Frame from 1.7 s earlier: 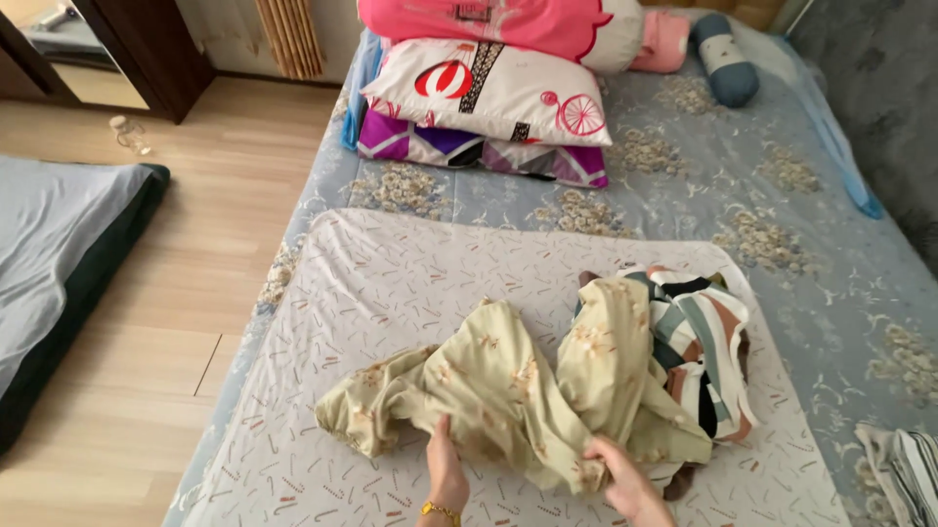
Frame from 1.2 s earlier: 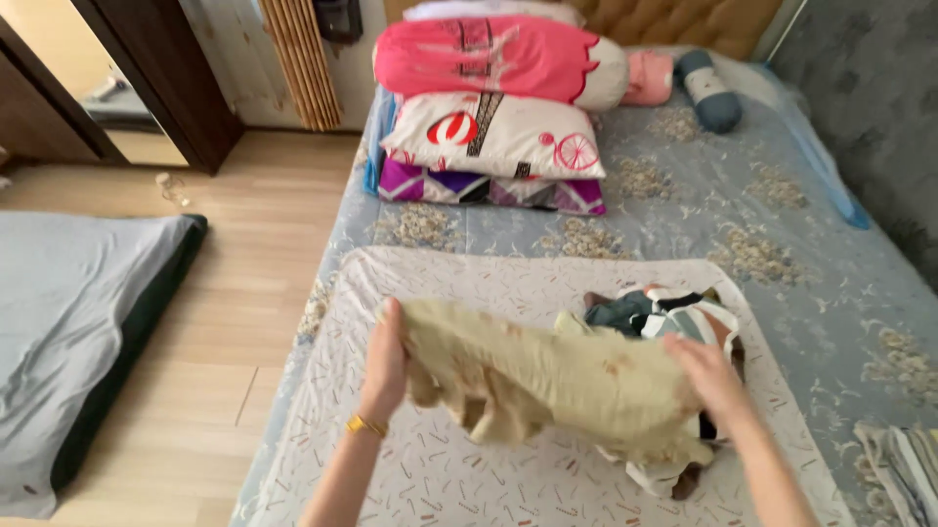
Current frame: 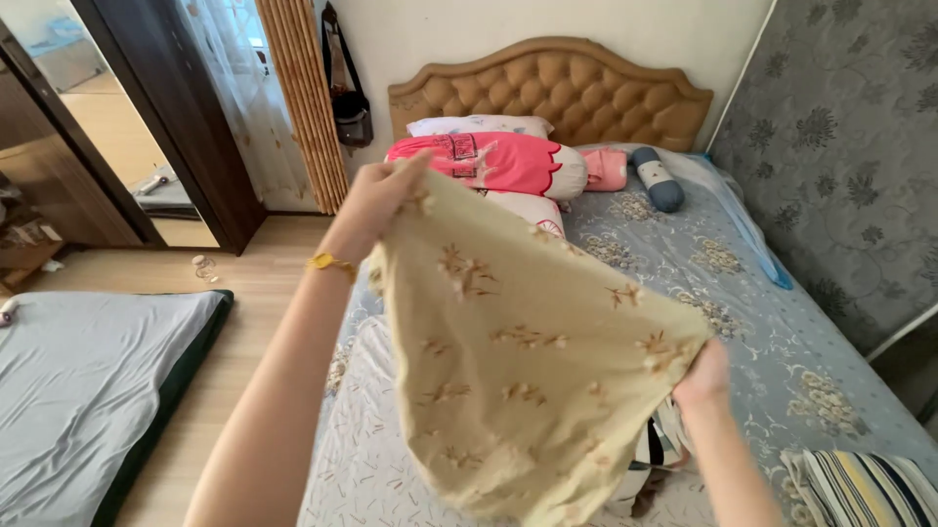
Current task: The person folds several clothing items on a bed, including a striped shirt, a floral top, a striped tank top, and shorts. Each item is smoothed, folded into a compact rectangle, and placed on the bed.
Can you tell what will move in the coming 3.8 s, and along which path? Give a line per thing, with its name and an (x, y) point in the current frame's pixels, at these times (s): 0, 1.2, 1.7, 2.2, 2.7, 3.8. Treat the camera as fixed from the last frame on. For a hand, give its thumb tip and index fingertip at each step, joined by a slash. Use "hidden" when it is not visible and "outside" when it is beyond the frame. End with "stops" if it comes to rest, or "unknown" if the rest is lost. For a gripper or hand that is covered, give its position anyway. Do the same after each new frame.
pale green floral top: (520, 351) (554, 348) (550, 348) (546, 371) (551, 358) (605, 361)
left hand: (429, 160)/(421, 189) (396, 282)/(374, 274) (360, 232)/(354, 234) (372, 298)/(361, 291) (344, 250)/(335, 259) (550, 277)/(532, 304)
right hand: (692, 307)/(667, 300) (749, 232)/(728, 232) (741, 216)/(742, 220) (754, 289)/(736, 290) (738, 250)/(723, 250) (660, 134)/(656, 132)

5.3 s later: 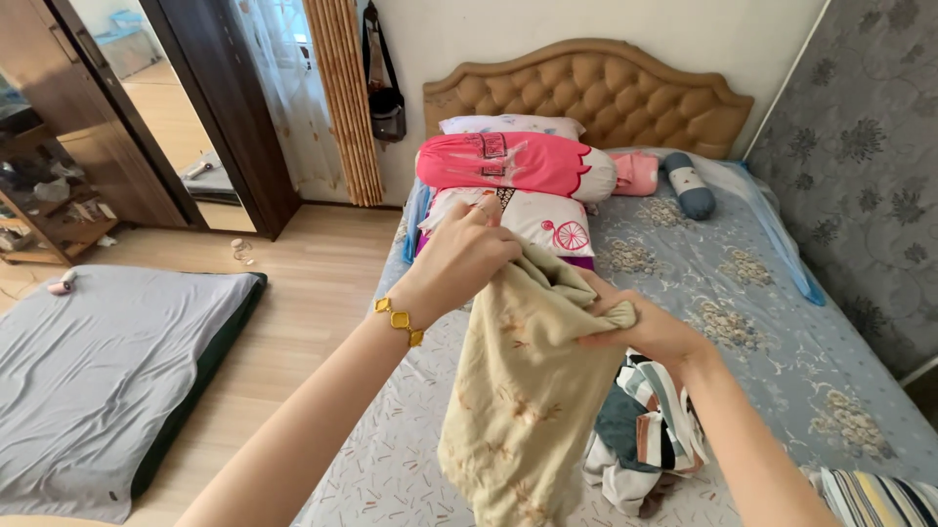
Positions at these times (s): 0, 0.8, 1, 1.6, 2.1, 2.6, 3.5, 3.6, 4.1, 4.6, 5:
pale green floral top: (528, 381) (561, 373) (553, 365) (567, 328) (572, 351) (578, 327) (576, 380) (574, 378) (508, 360) (528, 357) (527, 351)
left hand: (502, 252)/(507, 263) (560, 291)/(544, 277) (572, 266)/(547, 268) (548, 351)/(508, 288) (520, 384)/(524, 341) (522, 327)/(521, 307) (581, 303)/(562, 291) (575, 294)/(567, 286) (547, 281)/(540, 273) (523, 278)/(522, 267) (518, 259)/(507, 228)
right hand: (576, 348)/(561, 326) (574, 285)/(568, 255) (570, 254)/(575, 251) (622, 257)/(582, 227) (646, 249)/(578, 238) (645, 227)/(580, 197) (603, 289)/(561, 236) (597, 296)/(575, 238) (596, 292)/(590, 297) (618, 251)/(620, 259) (604, 294)/(597, 257)

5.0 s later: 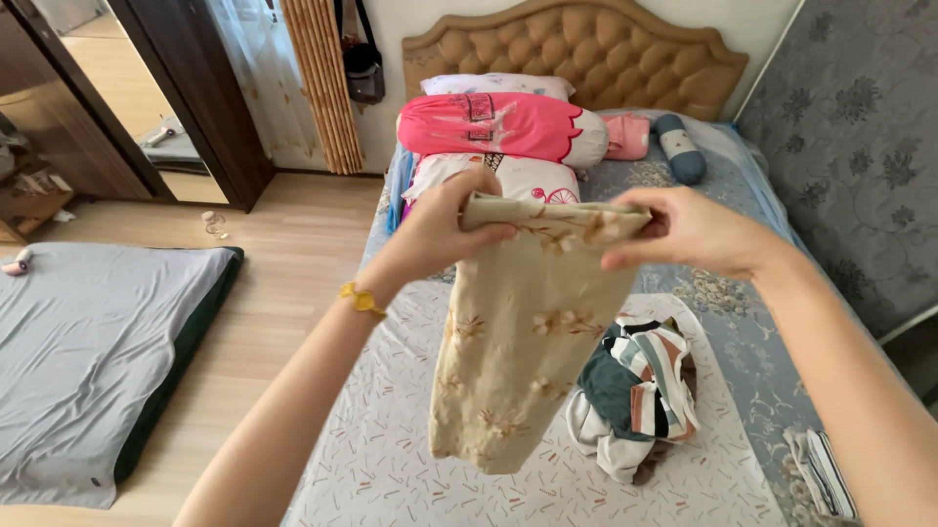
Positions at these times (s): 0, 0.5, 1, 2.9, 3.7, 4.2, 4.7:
pale green floral top: (523, 329) (518, 356) (519, 310) (504, 424) (498, 403) stops
left hand: (513, 233)/(500, 199) (482, 249)/(490, 235) (469, 358)/(496, 359) (505, 440)/(512, 428) (471, 438)/(462, 460) (466, 470)/(454, 480) (458, 439)/(484, 410)
right hand: (604, 268)/(596, 229) (579, 251)/(570, 233) (581, 398)/(556, 375) (547, 518)/(543, 517) (530, 440)/(527, 452) (527, 471)/(553, 475) (560, 437)/(518, 414)

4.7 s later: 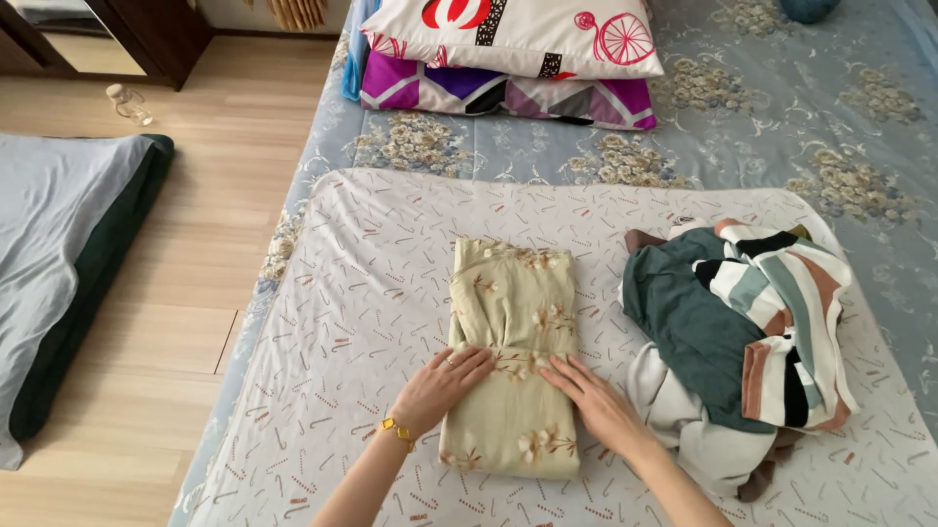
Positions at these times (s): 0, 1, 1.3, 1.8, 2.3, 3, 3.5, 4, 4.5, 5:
pale green floral top: (513, 356) (515, 311) (524, 351) (523, 337) (514, 344) (530, 343) (625, 347) outside outside outside
left hand: (457, 396)/(494, 360) (487, 364)/(464, 328) (509, 407)/(484, 380) (537, 355)/(532, 314) (512, 351)/(498, 315) (499, 350)/(475, 368) (605, 341)/(561, 310) outside outside outside
right hand: (602, 399)/(543, 367) (565, 350)/(565, 354) (583, 361)/(575, 351) (576, 353)/(580, 364) (524, 338)/(518, 312) (555, 347)/(589, 363) (667, 365)/(702, 309) outside outside outside

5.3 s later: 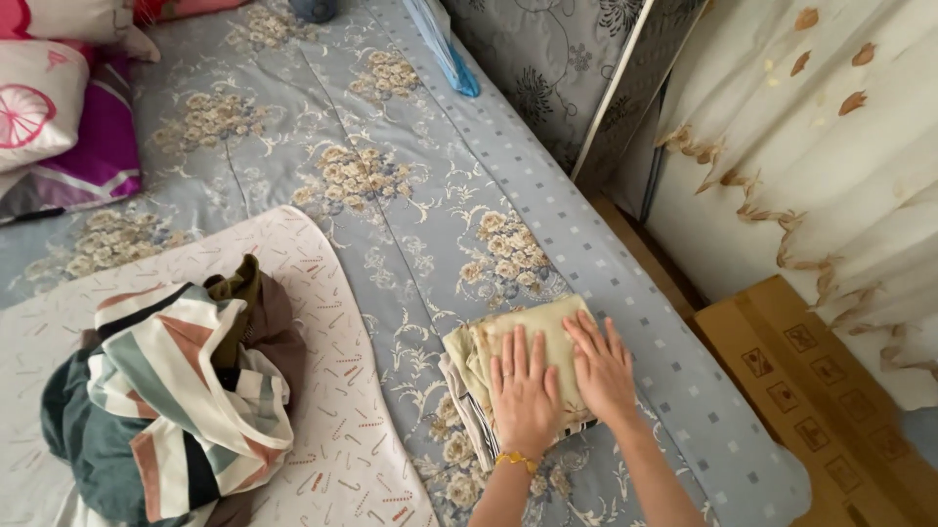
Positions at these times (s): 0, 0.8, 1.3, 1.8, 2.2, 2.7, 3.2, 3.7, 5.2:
white, black, teal and rust striped shirt: (183, 392) (183, 392) (195, 375) outside outside outside outside outside outside
left hand: (556, 365)/(539, 329) (506, 390)/(494, 348) (234, 440)/(232, 419) (116, 495)/(67, 436) outside outside outside outside outside
right hand: (575, 345)/(566, 319) (562, 354)/(562, 320) (315, 422)/(335, 370) (60, 468)/(80, 449) (102, 475)/(119, 444) (83, 432)/(111, 411) (179, 495)/(213, 474) outside outside

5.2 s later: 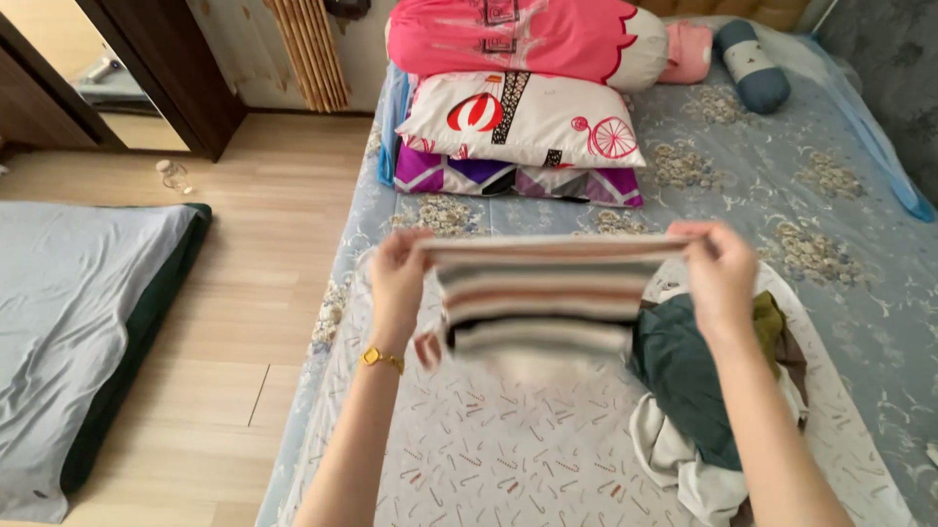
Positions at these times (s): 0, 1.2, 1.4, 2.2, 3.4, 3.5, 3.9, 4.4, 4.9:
white, black, teal and rust striped shirt: (539, 300) (508, 388) (513, 391) (524, 395) (513, 397) (511, 396) (495, 394) (495, 392) (503, 389)
left hand: (426, 246)/(433, 237) (437, 473)/(425, 460) (442, 474)/(432, 465) (514, 500)/(498, 483) (587, 481)/(576, 481) (566, 484)/(560, 484) (508, 485)/(501, 479) (514, 465)/(519, 455) (529, 478)/(543, 467)
right hand: (690, 244)/(673, 231) (451, 353)/(453, 346) (423, 358)/(419, 336) (519, 337)/(535, 317) (585, 348)/(594, 355) (584, 339)/(592, 348) (470, 344)/(476, 331) (511, 336)/(503, 320) (542, 303)/(528, 294)

